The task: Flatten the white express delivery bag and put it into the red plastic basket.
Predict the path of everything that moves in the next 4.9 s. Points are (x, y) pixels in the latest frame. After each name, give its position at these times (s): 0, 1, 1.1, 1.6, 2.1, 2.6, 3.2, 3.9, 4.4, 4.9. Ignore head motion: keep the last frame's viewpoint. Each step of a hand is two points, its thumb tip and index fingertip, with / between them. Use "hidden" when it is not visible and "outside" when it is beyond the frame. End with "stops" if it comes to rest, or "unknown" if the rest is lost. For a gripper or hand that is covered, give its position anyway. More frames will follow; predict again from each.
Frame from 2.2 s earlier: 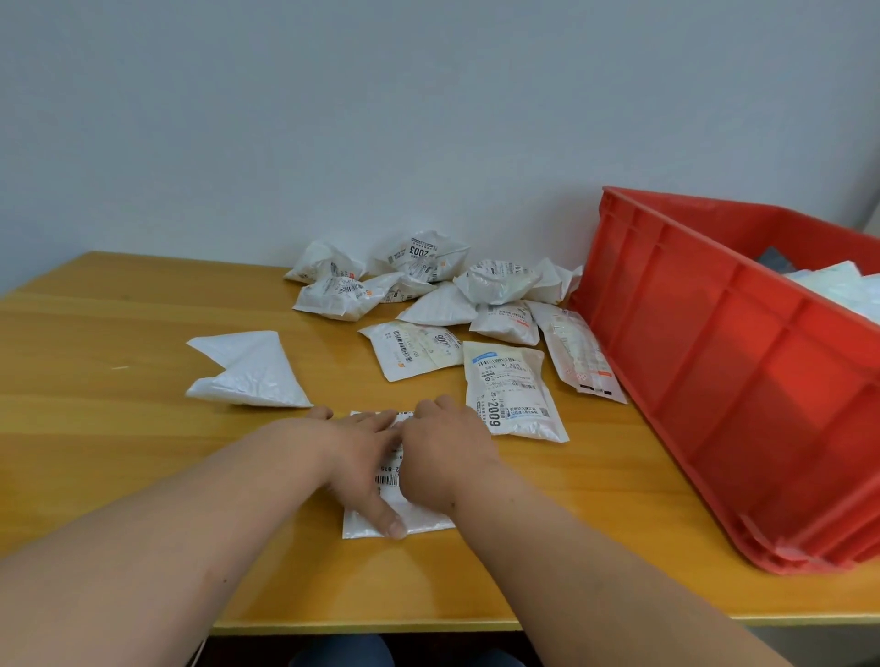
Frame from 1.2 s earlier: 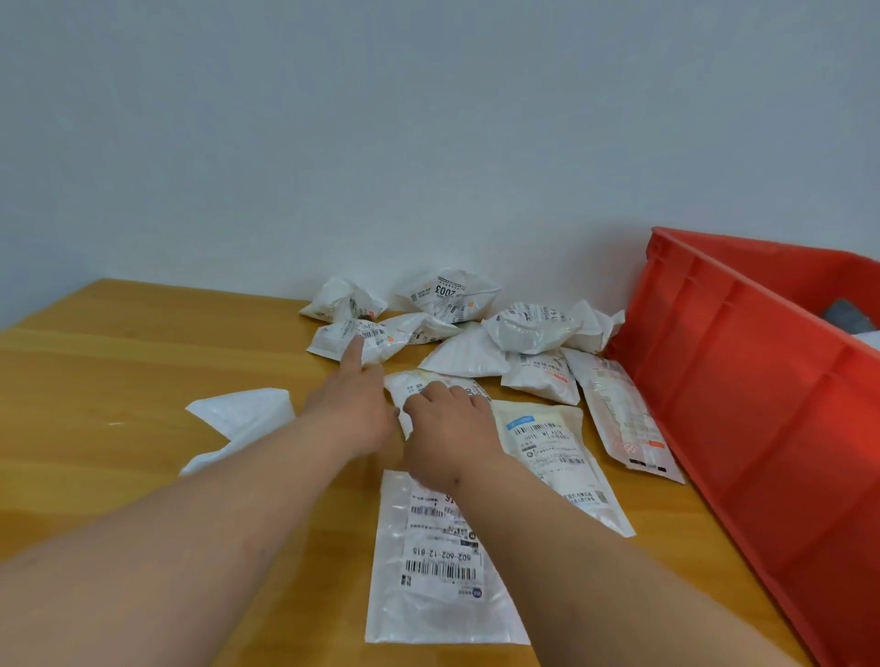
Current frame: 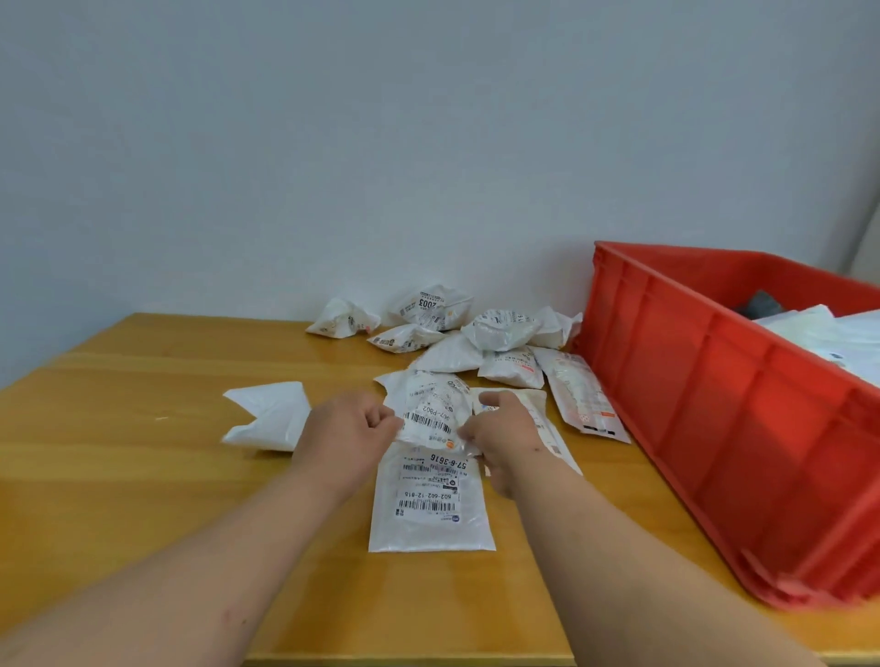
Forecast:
white delivery bag marked 7009: (430, 408) (428, 492) (430, 493) (423, 494) (421, 496) (420, 495) (428, 492) stops
left hand: (394, 418)/(368, 441) (424, 510)/(408, 470) (430, 515)/(424, 453) (434, 496)/(420, 440) (431, 500)/(423, 445) (441, 516)/(420, 447) (441, 523)/(426, 460) (422, 536)/(423, 477) stops
right hand: (460, 437)/(471, 398) (446, 512)/(442, 470) (444, 513)/(437, 461) (436, 476)/(439, 456) (432, 485)/(435, 440) (435, 487)/(434, 444) (441, 513)/(436, 470) (456, 528)/(438, 469) (461, 536)/(441, 472) (462, 552)/(482, 563)

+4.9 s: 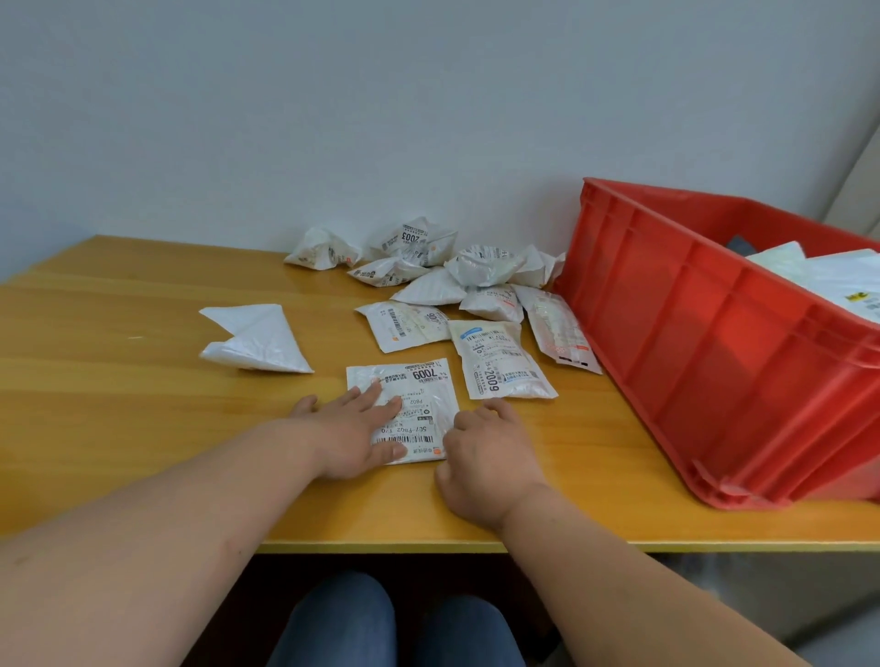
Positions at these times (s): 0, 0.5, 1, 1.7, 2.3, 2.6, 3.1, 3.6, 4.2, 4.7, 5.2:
white delivery bag marked 7009: (410, 411) (406, 409) (401, 413) (398, 418) (398, 416) (397, 416) (404, 413) (391, 397) (626, 170) (801, 274) (794, 278)
left hand: (405, 444)/(401, 395) (414, 424)/(402, 392) (417, 416)/(407, 377) (417, 432)/(401, 369) (413, 449)/(392, 372) (414, 456)/(392, 372) (406, 402)/(372, 372) (357, 399)/(367, 390) (594, 203)/(607, 141) (846, 279)/(778, 280) (823, 268)/(771, 307)
right hand: (440, 457)/(457, 470) (424, 432)/(413, 399) (414, 403)/(411, 384) (411, 396)/(412, 372) (406, 400)/(413, 365) (403, 400)/(412, 366) (444, 412)/(467, 405) (430, 411)/(434, 416) (694, 216)/(713, 125) (842, 315)/(833, 298) (810, 292)/(812, 295)

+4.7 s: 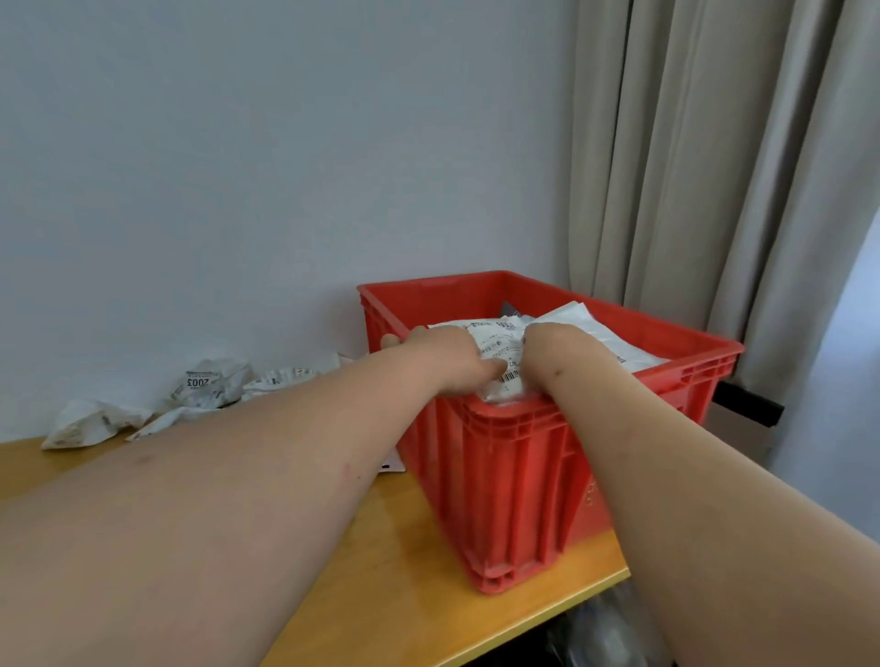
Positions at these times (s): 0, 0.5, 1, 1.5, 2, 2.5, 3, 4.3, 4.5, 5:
white delivery bag marked 7009: (495, 351) (485, 358) (507, 368) (507, 368) (507, 368) (507, 368) (507, 368) hidden hidden hidden
white delivery bag with blue label, marked 2009: (303, 497) (303, 497) (303, 497) (281, 504) (245, 558) (252, 554) (252, 556) (485, 338) (486, 347) (484, 346)
left hand: (502, 358)/(475, 363) (481, 355)/(467, 392) (273, 451)/(279, 438) (249, 515)/(248, 491) (216, 522)/(204, 489) (235, 563)/(234, 515) (234, 565)/(238, 515) (490, 340)/(477, 382) (490, 349)/(476, 393) (399, 347)/(401, 371)
right hand: (528, 379)/(529, 361) (495, 369)/(509, 365) (309, 437)/(313, 431) (271, 507)/(294, 481) (265, 538)/(238, 525) (245, 553)/(266, 511) (241, 560)/(267, 531) (508, 344)/(509, 320) (496, 373)/(515, 347) (430, 316)/(423, 307)

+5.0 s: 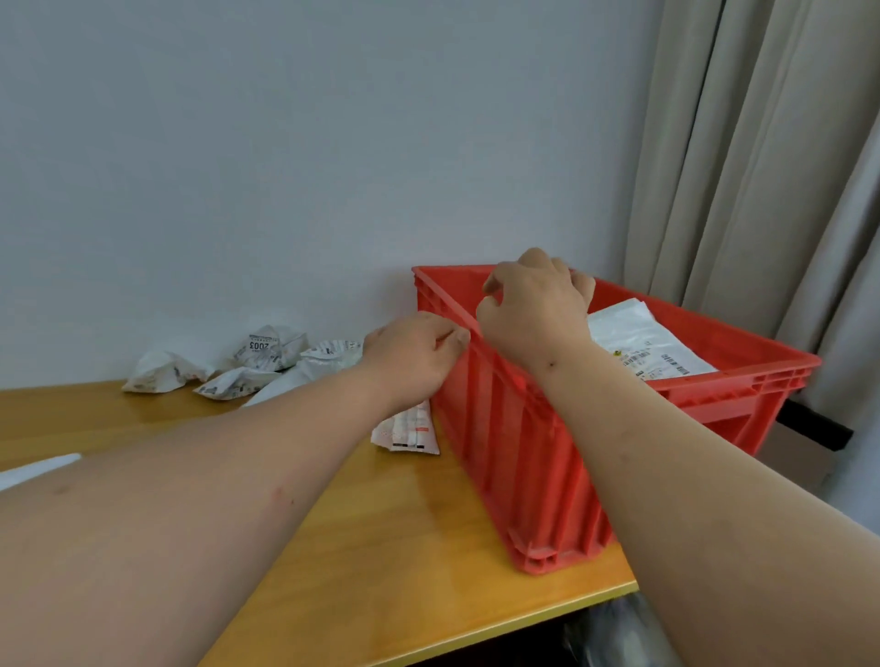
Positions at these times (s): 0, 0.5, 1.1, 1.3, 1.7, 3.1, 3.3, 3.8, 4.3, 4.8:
white delivery bag with small red label: (279, 388) (279, 388) (274, 392) (271, 386) (266, 383) (260, 526) stops
left hand: (463, 326)/(461, 350) (253, 427)/(255, 411) (249, 426)/(246, 409) (243, 427)/(232, 399) (223, 384)/(195, 369) (243, 518)/(245, 491) (246, 520)/(245, 492) (243, 534)/(242, 493) (242, 538)/(246, 490) (256, 533)/(253, 487)
right hand: (497, 299)/(488, 290) (322, 427)/(318, 421) (297, 401)/(293, 394) (297, 385)/(291, 379) (307, 366)/(298, 359) (251, 523)/(277, 476) (259, 517)/(277, 484) (260, 528)/(274, 488) (254, 524)/(278, 493) (265, 527)/(275, 486)

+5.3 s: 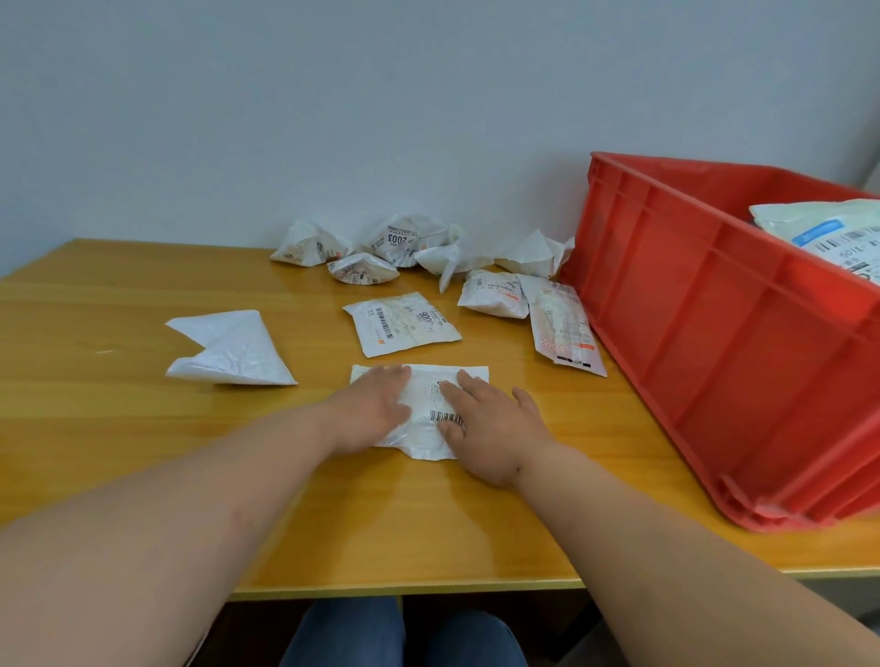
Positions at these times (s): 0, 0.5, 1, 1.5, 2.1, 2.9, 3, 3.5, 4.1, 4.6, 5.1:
white delivery bag with small red label: (424, 410) (415, 412) (428, 409) (428, 407) (426, 404) (424, 412) (418, 414) (413, 408) (386, 413) (379, 409) (407, 440)
white delivery bag marked 66-6-2699: (234, 349) (234, 349) (234, 349) (234, 349) (234, 349) (234, 349) (234, 349) (234, 349) (234, 349) (237, 351) (363, 328)
left hand: (410, 407)/(407, 362) (389, 419)/(390, 375) (436, 408)/(426, 373) (429, 416)/(424, 373) (424, 423)/(424, 373) (413, 413)/(423, 366) (403, 404)/(422, 364) (427, 408)/(419, 369) (405, 389)/(407, 358) (209, 393)/(239, 321) (333, 333)/(337, 333)
right hand: (443, 415)/(443, 377) (441, 416)/(435, 393) (431, 398)/(431, 373) (432, 413)/(433, 377) (430, 419)/(435, 376) (420, 419)/(438, 372) (420, 413)/(435, 371) (415, 424)/(429, 374) (394, 412)/(427, 384) (320, 437)/(340, 399) (380, 373)/(409, 290)

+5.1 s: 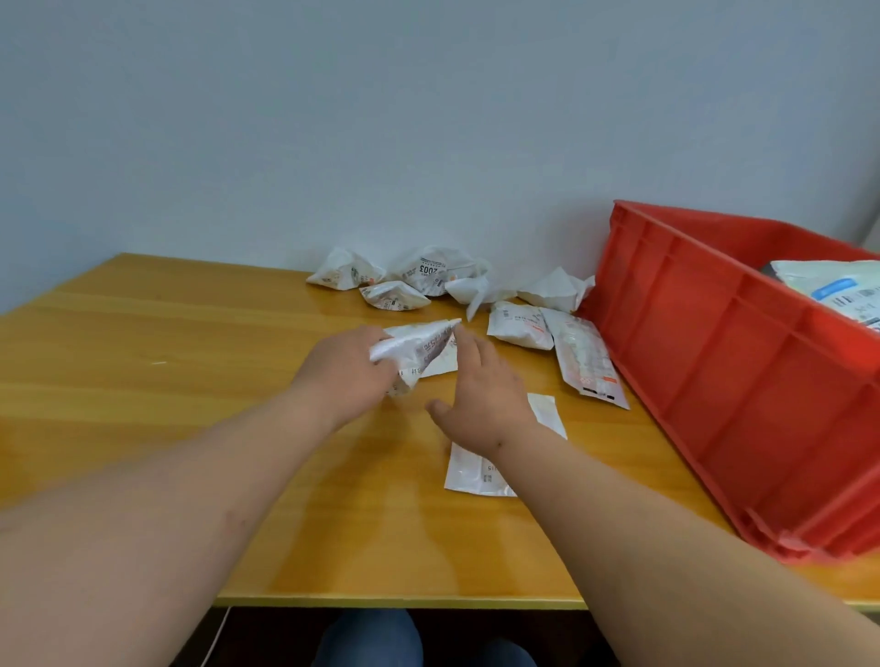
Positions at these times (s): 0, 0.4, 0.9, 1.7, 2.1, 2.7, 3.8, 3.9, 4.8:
white delivery bag marked 66-6-2699: (410, 352) (420, 400) (415, 414) (394, 450) (394, 453) (394, 450) (387, 446) (389, 452) (391, 431)
left hand: (388, 355)/(390, 355) (393, 339)/(392, 376) (371, 406)/(372, 412) (389, 457)/(378, 383) (391, 453)/(387, 403) (387, 447)/(387, 425) (385, 453)/(370, 431) (379, 454)/(381, 422) (366, 382)/(377, 376)
right hand: (428, 395)/(457, 320) (428, 365)/(469, 337) (477, 390)/(478, 392) (410, 438)/(418, 420) (408, 442)/(412, 401) (411, 448)/(407, 429) (400, 447)/(415, 456) (403, 441)/(406, 437) (438, 412)/(442, 367)

